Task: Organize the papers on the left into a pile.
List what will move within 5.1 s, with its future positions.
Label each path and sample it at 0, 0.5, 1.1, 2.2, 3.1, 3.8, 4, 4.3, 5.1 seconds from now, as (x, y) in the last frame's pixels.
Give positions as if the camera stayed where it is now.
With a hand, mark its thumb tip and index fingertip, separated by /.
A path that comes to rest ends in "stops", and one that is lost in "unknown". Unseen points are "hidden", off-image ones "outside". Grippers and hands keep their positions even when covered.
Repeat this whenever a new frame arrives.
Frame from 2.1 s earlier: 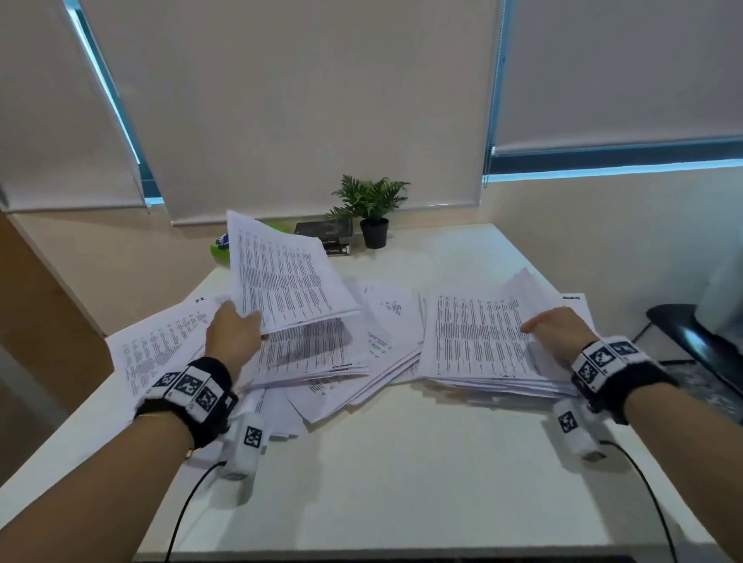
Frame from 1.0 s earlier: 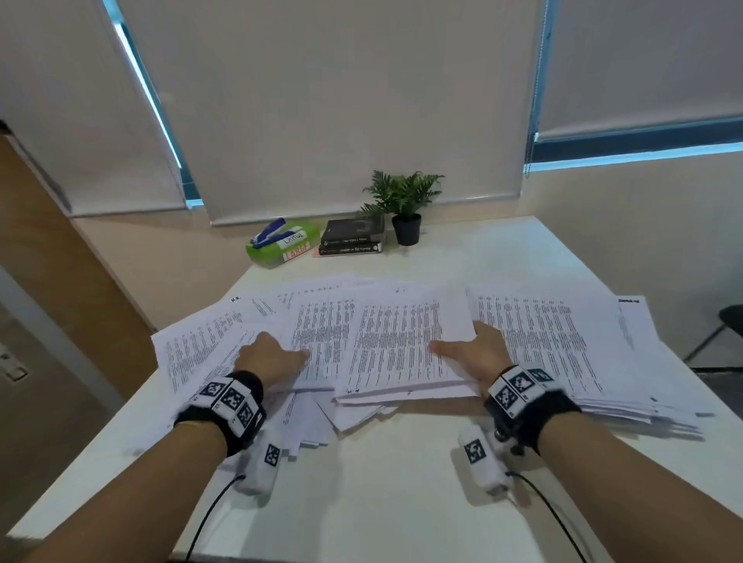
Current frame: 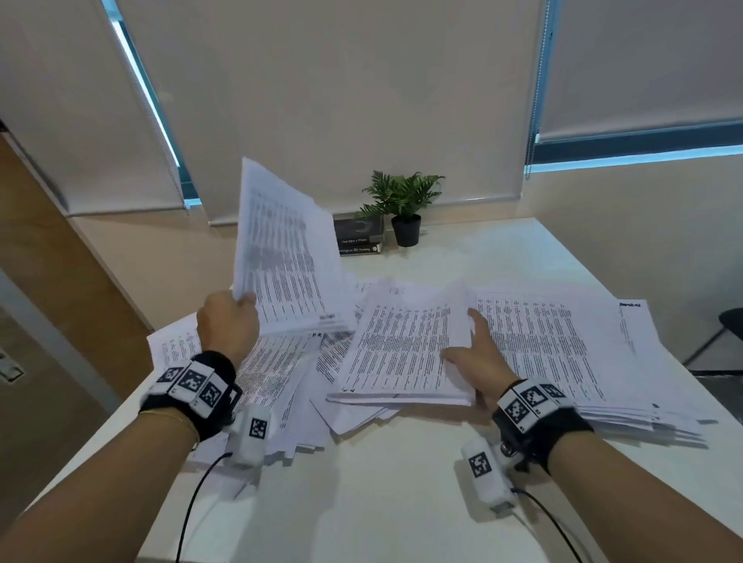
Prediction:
bundle of printed papers: (404, 348) (403, 389) hidden hidden hidden hidden hidden hidden hidden
bundle of printed papers: (288, 255) (396, 318) (410, 323) (557, 339) stops
bundle of printed papers: hidden (240, 363) (252, 384) (370, 332) (405, 355) (410, 360) (412, 416) hidden hidden
bundle of printed papers: hidden hidden hidden hidden (257, 386) (279, 275) (368, 333) (400, 363) (407, 363)
bundle of printed papers: hidden hidden hidden hidden hidden hidden hidden (261, 365) (296, 292)
left hand: (247, 291)/(248, 310) (341, 336)/(323, 331) (250, 390)/(196, 393) (338, 322)/(338, 325) (255, 382)/(209, 394) (245, 265)/(242, 272) (329, 313)/(311, 306) (355, 342)/(342, 335) (257, 280)/(252, 280)
right hand: (443, 353)/(465, 309) (462, 293)/(429, 333) (467, 333)/(477, 293) (518, 302)/(532, 290) (431, 352)/(460, 319) (430, 360)/(439, 319) (431, 322)/(428, 336) (428, 354)/(456, 328) (438, 360)/(432, 331)

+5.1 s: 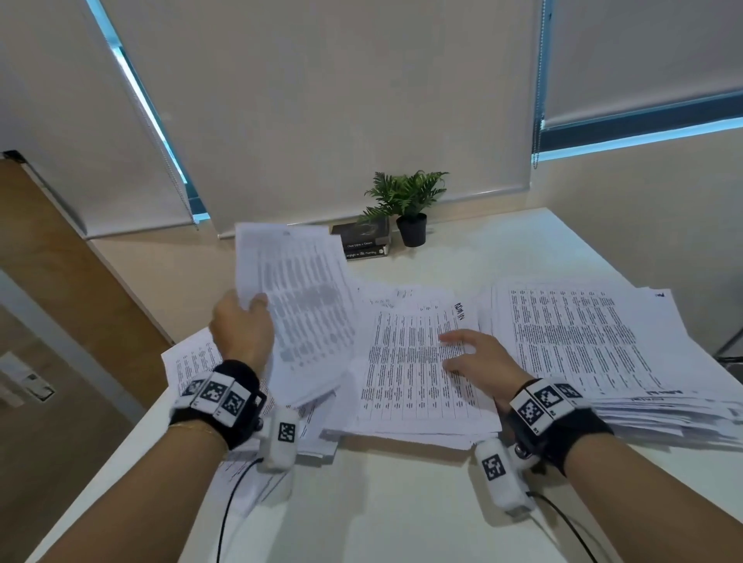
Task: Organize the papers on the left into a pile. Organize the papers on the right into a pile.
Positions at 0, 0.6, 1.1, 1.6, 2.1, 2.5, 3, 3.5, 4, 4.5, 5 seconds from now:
bundle of printed papers: (416, 369) (412, 421) hidden hidden hidden hidden hidden hidden hidden hidden hidden
bundle of printed papers: (298, 304) (391, 343) (408, 361) (409, 365) (402, 409) hidden hidden hidden hidden hidden hidden
bundle of printed papers: hidden hidden (320, 345) (288, 270) (351, 287) (403, 365) (539, 335) (565, 341) (572, 344) stops
bundle of printed papers: hidden hidden hidden hidden hidden (267, 364) (302, 390) (303, 346) (283, 251) (350, 338) (360, 363)
printed paper sheet: (189, 362) (189, 362) (189, 362) (189, 362) (189, 362) (189, 362) (189, 362) (189, 362) (189, 362) (189, 362) (220, 365)
left hand: (259, 294)/(255, 294) (351, 334)/(329, 316) (337, 342)/(313, 359) (232, 268)/(237, 277) (281, 284)/(282, 292) (356, 357)/(331, 331) (285, 389)/(247, 387) (270, 325)/(262, 325) (238, 245)/(234, 238) (272, 327)/(259, 333) (226, 387)/(190, 403)
right hand: (448, 365)/(441, 335) (449, 306)/(430, 339) (434, 362)/(464, 322) (439, 367)/(432, 340) (441, 306)/(419, 338) (433, 371)/(428, 345) (584, 330)/(596, 272) (607, 340)/(600, 327) (409, 321)/(422, 337) (385, 346)/(393, 318) (395, 364)/(404, 339)

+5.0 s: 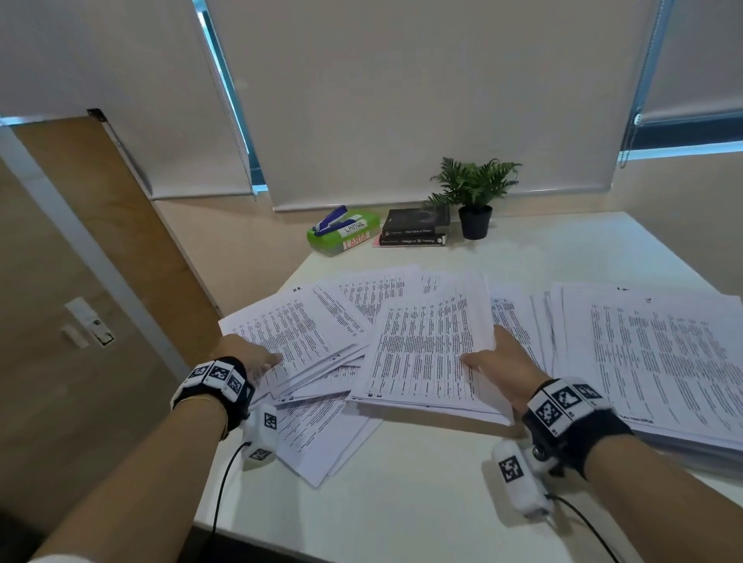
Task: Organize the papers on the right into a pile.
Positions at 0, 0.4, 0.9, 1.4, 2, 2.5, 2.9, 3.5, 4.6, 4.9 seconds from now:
printed paper sheet: (288, 334) (316, 332) (320, 329) (321, 323) (321, 318) (319, 319) (332, 326) (321, 272) (527, 315) (621, 348)
printed paper sheet: hidden hidden hidden hidden hidden hidden hidden (318, 347) (329, 317) (323, 323)
left hand: (285, 356)/(250, 367) (308, 354)/(272, 356) (308, 344)/(276, 350) (302, 330)/(267, 335) (299, 325)/(272, 309) (296, 284)/(272, 282) (342, 295)/(315, 284) (317, 208)/(313, 217) (327, 325)/(293, 339) (314, 351)/(284, 354)
right hand: (461, 357)/(471, 333) (462, 360)/(471, 336) (462, 360)/(471, 338) (455, 358)/(473, 334) (459, 361)/(469, 335) (455, 359)/(469, 334) (461, 358)/(469, 334) (455, 353)/(479, 293) (581, 330)/(579, 308) (684, 369)/(684, 346)

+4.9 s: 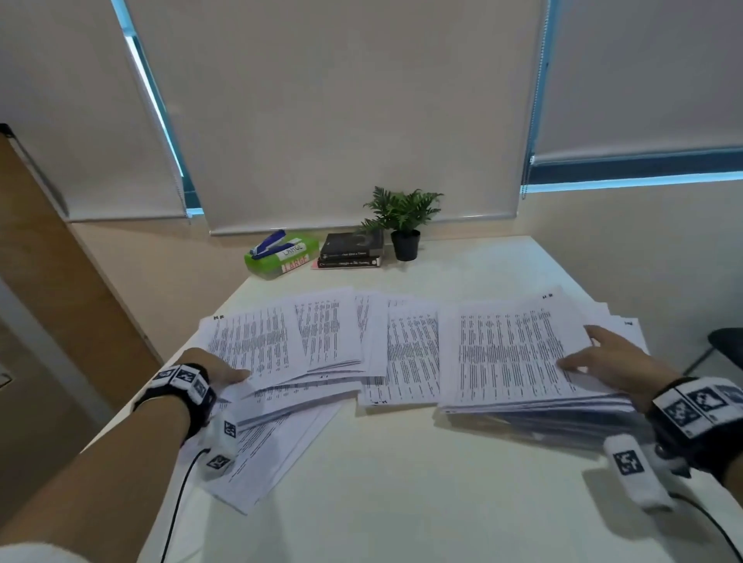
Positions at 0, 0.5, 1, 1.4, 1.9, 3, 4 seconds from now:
printed paper sheet: (517, 352) (535, 359) (534, 343) (534, 343) (534, 343) (534, 343) hidden
printed paper sheet: (253, 345) (246, 311) (303, 272) (397, 353) (407, 357) (360, 425) hidden
bundle of printed papers: (325, 331) (325, 331) (325, 331) (303, 333) (307, 327) (384, 355) (521, 346)
printed paper sheets: hidden hidden hidden hidden hidden (259, 360) (274, 364)
left hand: (247, 375)/(215, 380) (199, 315)/(201, 329) (257, 293)/(266, 298) (299, 343)/(283, 356) (271, 346)/(249, 350) (329, 367)/(310, 349) (265, 390)/(221, 401)
right hand: (561, 366)/(563, 346) (591, 376)/(608, 321) (401, 322)/(420, 317) (429, 349)/(436, 332) (431, 362)/(457, 316) (416, 356)/(426, 353) (569, 369)/(580, 352)

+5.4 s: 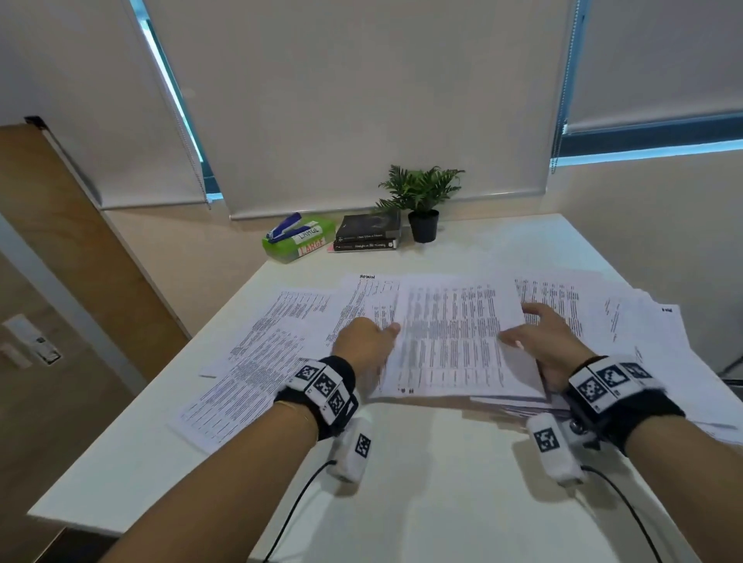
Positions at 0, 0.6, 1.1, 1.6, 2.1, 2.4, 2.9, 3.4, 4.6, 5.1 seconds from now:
printed paper sheets: (453, 337) (462, 341) (455, 377) hidden hidden hidden hidden hidden hidden hidden
printed paper sheets: hidden (378, 279) (432, 286) (461, 337) (464, 342) (448, 367) hidden hidden hidden hidden
printed paper sheets: (371, 302) hidden hidden (378, 317) (346, 242) (414, 259) (461, 338) (463, 340) hidden hidden
printed paper sheets: (244, 389) (244, 389) (244, 389) (244, 389) (244, 389) (244, 389) (326, 364) (284, 388) (442, 348) (438, 344)
printed paper sheet: (267, 325) (267, 325) (267, 325) (267, 325) (267, 325) (267, 325) (267, 325) (267, 325) (267, 325) (295, 333)
left hand: (396, 325)/(379, 344) (347, 290)/(343, 297) (380, 284)/(376, 308) (366, 340)/(317, 333) (311, 264)/(305, 272) (365, 290)/(351, 286) (349, 341)/(322, 326) (285, 394)/(250, 380) (356, 320)/(338, 318) (293, 352)/(252, 356)
right hand: (500, 340)/(515, 314) (509, 345)/(527, 300) (516, 287)/(485, 329) (508, 339)/(508, 331) (502, 343)/(508, 298) (486, 315)/(484, 325) (499, 335)/(505, 344) (500, 338)/(501, 342) (515, 285)/(540, 292) (485, 351)/(516, 297)

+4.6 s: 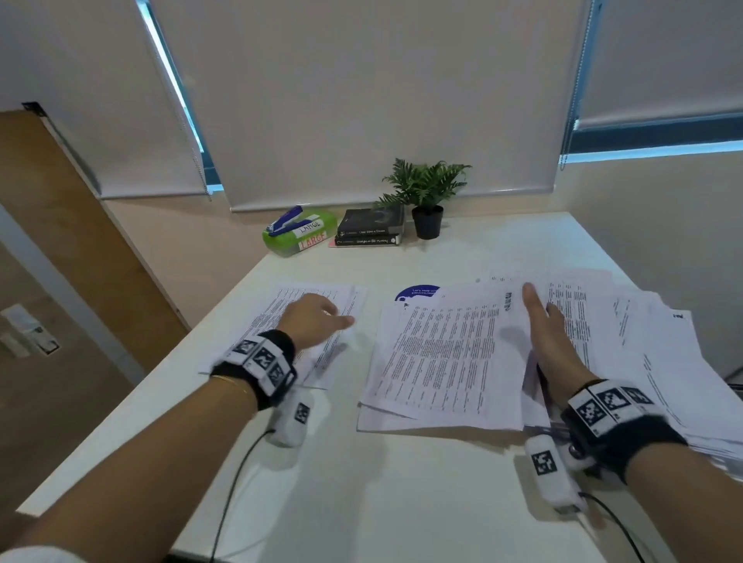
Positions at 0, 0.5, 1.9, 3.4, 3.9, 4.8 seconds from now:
printed paper sheets: (447, 360) (449, 358) (445, 406) hidden hidden hidden
printed paper sheet: (276, 325) (293, 333) (442, 320) (485, 397) (481, 406) (566, 392)
printed paper sheet: (339, 337) (339, 337) (339, 337) (442, 336) (450, 338) (529, 325)
left hand: (356, 319)/(337, 316) (291, 350)/(249, 354) (406, 338)/(383, 317) (411, 346)/(379, 336) (423, 343)/(392, 334) (496, 338)/(454, 342)
right hand: (522, 287)/(547, 294) (488, 354)/(522, 299) (506, 299)/(494, 333) (482, 349)/(503, 326) (477, 358)/(496, 321) (611, 337)/(677, 340)

